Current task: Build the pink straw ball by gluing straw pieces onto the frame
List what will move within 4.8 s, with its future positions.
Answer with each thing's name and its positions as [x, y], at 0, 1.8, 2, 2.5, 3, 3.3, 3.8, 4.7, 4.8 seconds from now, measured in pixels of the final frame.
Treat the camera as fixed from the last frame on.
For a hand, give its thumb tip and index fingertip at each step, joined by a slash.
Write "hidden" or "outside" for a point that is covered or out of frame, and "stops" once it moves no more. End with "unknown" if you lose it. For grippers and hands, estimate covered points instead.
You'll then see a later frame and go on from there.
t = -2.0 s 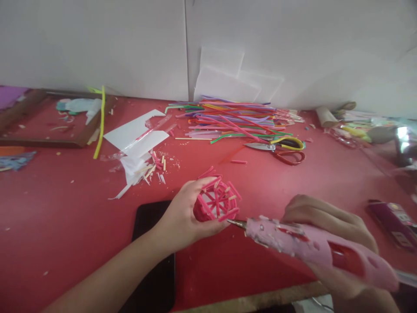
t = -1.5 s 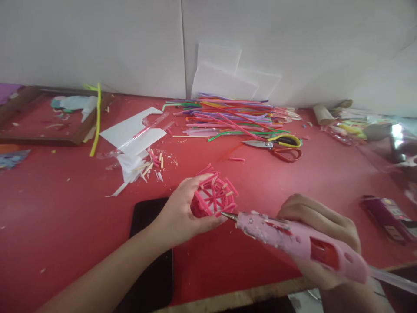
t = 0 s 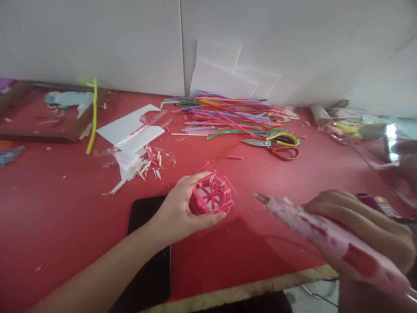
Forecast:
pink hot glue gun: [329, 242] hidden [275, 187] stops
short pink straw piece: [235, 157] [218, 210] [216, 211] [209, 216] stops
left hand: [220, 214]/[210, 174] [223, 219]/[218, 188] [224, 220]/[216, 188] [224, 221]/[217, 189] [224, 221]/[218, 190] [225, 221]/[218, 190] [224, 220]/[218, 192] stops
right hand: [310, 224]/[303, 215] [222, 199]/[223, 205] [224, 206]/[226, 212] [223, 213]/[225, 221] [222, 215]/[226, 223] [222, 214]/[225, 222] [221, 209]/[223, 210] [215, 215]/[222, 205] [216, 214]/[223, 205]

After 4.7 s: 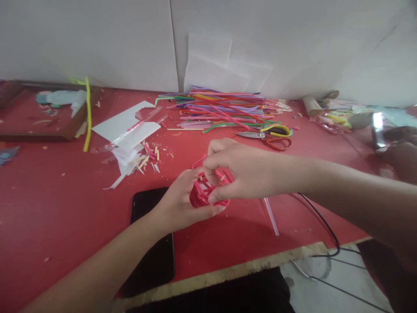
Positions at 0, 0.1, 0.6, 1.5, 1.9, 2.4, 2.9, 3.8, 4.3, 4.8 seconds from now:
pink straw ball frame: [209, 190] [209, 189] [209, 191] [213, 193] [212, 189] [215, 182] [214, 183] [210, 188] stops
left hand: [221, 206]/[217, 183] [222, 206]/[217, 182] [220, 207]/[214, 182] [222, 214]/[220, 173] [219, 209]/[215, 169] [212, 193]/[216, 170] [215, 201]/[215, 170] [221, 208]/[215, 169] stops
right hand: [212, 199]/[218, 190] [213, 199]/[219, 190] [211, 196]/[220, 186] [236, 190]/[225, 179] [230, 191]/[221, 182] [230, 185]/[227, 184] [230, 185]/[226, 185] [225, 197]/[220, 196] [227, 199]/[221, 197] [273, 185]/[271, 175]

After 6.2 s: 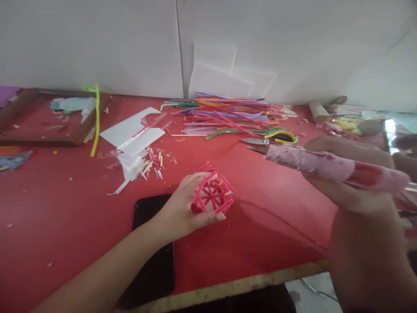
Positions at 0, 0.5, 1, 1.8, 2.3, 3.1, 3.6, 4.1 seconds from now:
pink hot glue gun: [332, 168] [265, 186] [260, 188] [259, 185] [259, 185] [258, 185] [281, 195] [283, 201]
right hand: [299, 172]/[296, 166] [268, 192]/[274, 195] [264, 195]/[263, 195] [264, 193]/[265, 194] [265, 193]/[271, 195] [264, 194]/[269, 195] [281, 204]/[285, 205] [284, 207]/[286, 207]

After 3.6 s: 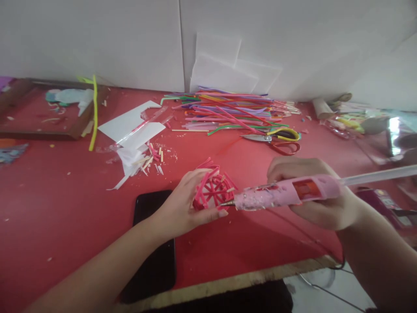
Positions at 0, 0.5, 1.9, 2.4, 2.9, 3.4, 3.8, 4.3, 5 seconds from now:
pink straw ball frame: [213, 190] [213, 191] [214, 192] [216, 189] [216, 187] [224, 194] [221, 205] [220, 223] [221, 225]
pink hot glue gun: [287, 192] [289, 198] [296, 204] [276, 182] [279, 180] stops
left hand: [224, 214]/[219, 172] [222, 214]/[219, 172] [223, 214]/[219, 173] [223, 217]/[217, 170] [227, 218]/[221, 174] [195, 231]/[210, 181] [202, 177]/[199, 182] [218, 212]/[210, 200] [220, 212]/[220, 205]
right hand: [286, 201]/[289, 202] [288, 204]/[290, 204] [295, 209]/[295, 206] [289, 190]/[276, 175] [234, 205]/[235, 202] [236, 190]/[233, 193] [238, 205]/[235, 191] [231, 209]/[227, 206] [231, 211]/[227, 206]

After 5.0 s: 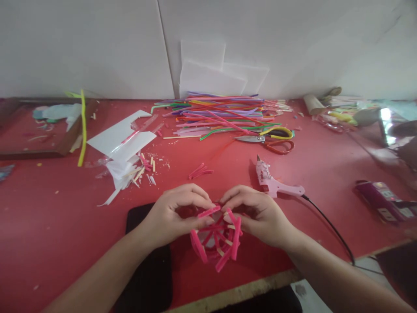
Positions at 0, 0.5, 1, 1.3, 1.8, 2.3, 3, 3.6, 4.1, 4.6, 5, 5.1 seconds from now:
short pink straw piece: [196, 170] [196, 170] [196, 170] [196, 171] [196, 158] [223, 209] [218, 212] [217, 213] [217, 215] stops
right hand: [225, 219]/[222, 215] [228, 217]/[223, 213] [235, 168]/[226, 169] [204, 165]/[201, 169] [207, 160]/[203, 164] [244, 209]/[241, 213] [238, 216]/[241, 210] [229, 212]/[235, 210] [230, 221]/[238, 211] [233, 215]/[241, 212] [235, 212]/[244, 212] [235, 214]/[246, 209]

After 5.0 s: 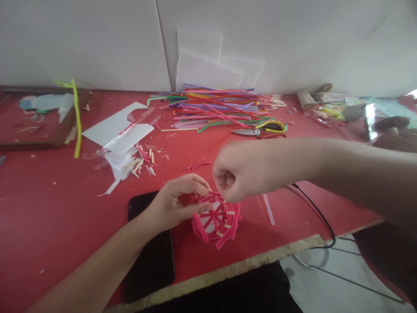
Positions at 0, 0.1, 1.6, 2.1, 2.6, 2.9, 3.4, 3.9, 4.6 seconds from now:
pink straw ball frame: [216, 220] [215, 220] [215, 220] [216, 220] [216, 220] [216, 220] [216, 211] [212, 193] [209, 195]
short pink straw piece: [218, 196] [219, 196] [224, 197] [224, 197] [224, 197] [224, 197] [221, 188] hidden hidden
left hand: [212, 207]/[213, 201] [213, 207]/[213, 200] [212, 206]/[212, 201] [212, 206]/[213, 201] [213, 206]/[212, 201] [212, 207]/[212, 202] [212, 199]/[211, 191] [203, 185]/[202, 177] [196, 193]/[205, 173]
right hand: [231, 195]/[240, 195] [232, 197]/[242, 192] [224, 192]/[224, 184] [222, 198]/[223, 185] [221, 196]/[224, 186] [222, 198]/[225, 186] [246, 173]/[259, 179] [235, 194]/[237, 201] [236, 196]/[232, 198]

